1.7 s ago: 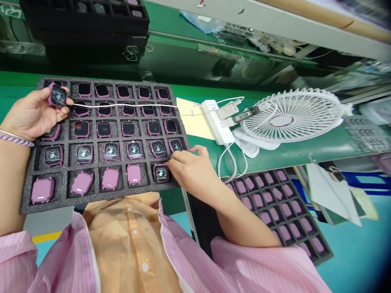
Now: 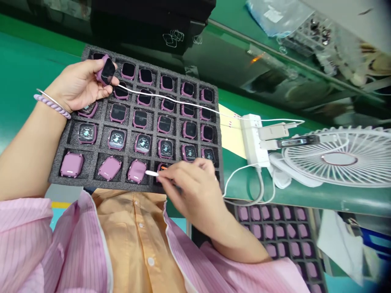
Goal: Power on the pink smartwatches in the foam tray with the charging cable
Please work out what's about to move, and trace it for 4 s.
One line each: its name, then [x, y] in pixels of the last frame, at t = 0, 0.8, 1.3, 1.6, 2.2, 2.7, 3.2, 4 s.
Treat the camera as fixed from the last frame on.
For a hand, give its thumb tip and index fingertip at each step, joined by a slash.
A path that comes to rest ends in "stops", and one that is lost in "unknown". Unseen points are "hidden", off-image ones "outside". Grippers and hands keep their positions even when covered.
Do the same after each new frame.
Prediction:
pink smartwatch: [107, 71] [107, 72] [108, 73] [108, 73] [104, 73] [95, 62] [91, 60] [96, 64]
white charging cable: [232, 173] [222, 179] [223, 179] [222, 179] [218, 171] [219, 166] [221, 164] [210, 166]
left hand: [108, 59]/[110, 65] [107, 62]/[106, 69] [107, 61]/[105, 69] [108, 61]/[104, 70] [99, 63]/[115, 68] [89, 50]/[99, 53] [83, 48]/[95, 50] [86, 54]/[104, 53]
right hand: [162, 170]/[159, 178] [152, 172]/[148, 180] [150, 160]/[148, 169] [150, 157]/[151, 169] [119, 173]/[119, 184] [124, 159]/[121, 165] [124, 160]/[120, 164] [124, 157]/[124, 166]

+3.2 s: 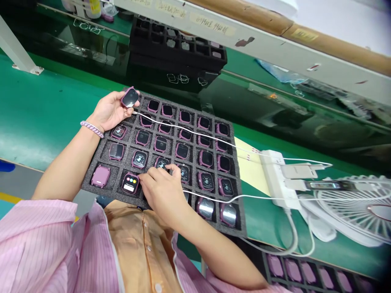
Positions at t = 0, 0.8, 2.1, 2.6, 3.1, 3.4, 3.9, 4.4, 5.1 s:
pink smartwatch: [130, 98] [129, 101] [124, 103] [120, 109] [131, 118] [135, 124] [136, 113] [126, 111] [122, 112]
pink smartwatch: [101, 176] [101, 176] [100, 176] [97, 176] [104, 174] [104, 174] [104, 174] [105, 170] [91, 148]
white charging cable: [221, 142] [214, 143] [202, 142] [196, 142] [217, 142] [229, 141] [223, 138] [213, 139] [213, 138]
white charging cable: [241, 196] [230, 196] [213, 182] [212, 183] [236, 182] [247, 181] [231, 158] [220, 148] [219, 150]
left hand: [127, 90]/[135, 92] [127, 93]/[139, 92] [129, 85]/[133, 98] [137, 89]/[131, 103] [147, 115]/[147, 111] [154, 136]/[157, 121] [116, 163]/[107, 155] [114, 178]/[114, 170] [100, 151]/[111, 145]
right hand: [144, 178]/[140, 181] [145, 175]/[144, 184] [116, 169]/[116, 175] [117, 168]/[116, 174] [155, 135]/[152, 142] [158, 132]/[152, 136] [145, 111]/[139, 116] [140, 108]/[133, 113] [137, 112]/[130, 118]

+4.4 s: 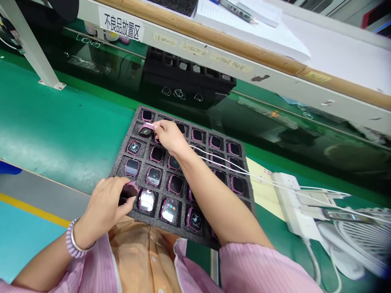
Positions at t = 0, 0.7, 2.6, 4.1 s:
pink smartwatch: [146, 130] [142, 131] [156, 128] [156, 128]
pink smartwatch: [129, 191] [127, 175] [145, 175] [142, 164]
white charging cable: [232, 164] [231, 162] [255, 154] hidden
left hand: [131, 195]/[131, 187] [125, 172]/[132, 164] [127, 174]/[123, 159] [130, 165]/[126, 152]

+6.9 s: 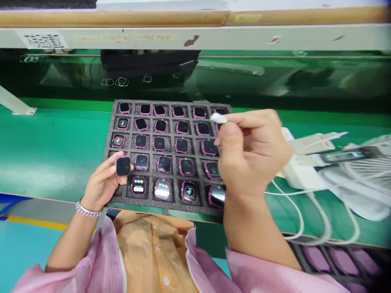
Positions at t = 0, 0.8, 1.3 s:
white charging cable: [287, 194] [263, 196] [274, 183]
right hand: [220, 130]/[203, 124] [177, 146]/[171, 145] [240, 160]/[237, 161]

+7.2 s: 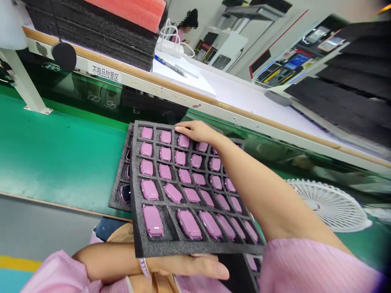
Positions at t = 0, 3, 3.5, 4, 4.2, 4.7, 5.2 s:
white charging cable: hidden [351, 268] [290, 243] [239, 185] [217, 193] [192, 160] [202, 151]
white charging cable: hidden [289, 239] [304, 266] [342, 242] [325, 234] [254, 195] [243, 198]
foam tray of pink smartwatches: [189, 187] hidden hidden [175, 200] stops
right hand: [175, 129]/[171, 129] outside [233, 211]/[230, 209] [259, 191]/[247, 195] [236, 198]/[225, 201] [248, 189]/[241, 189] [228, 162]/[224, 162]

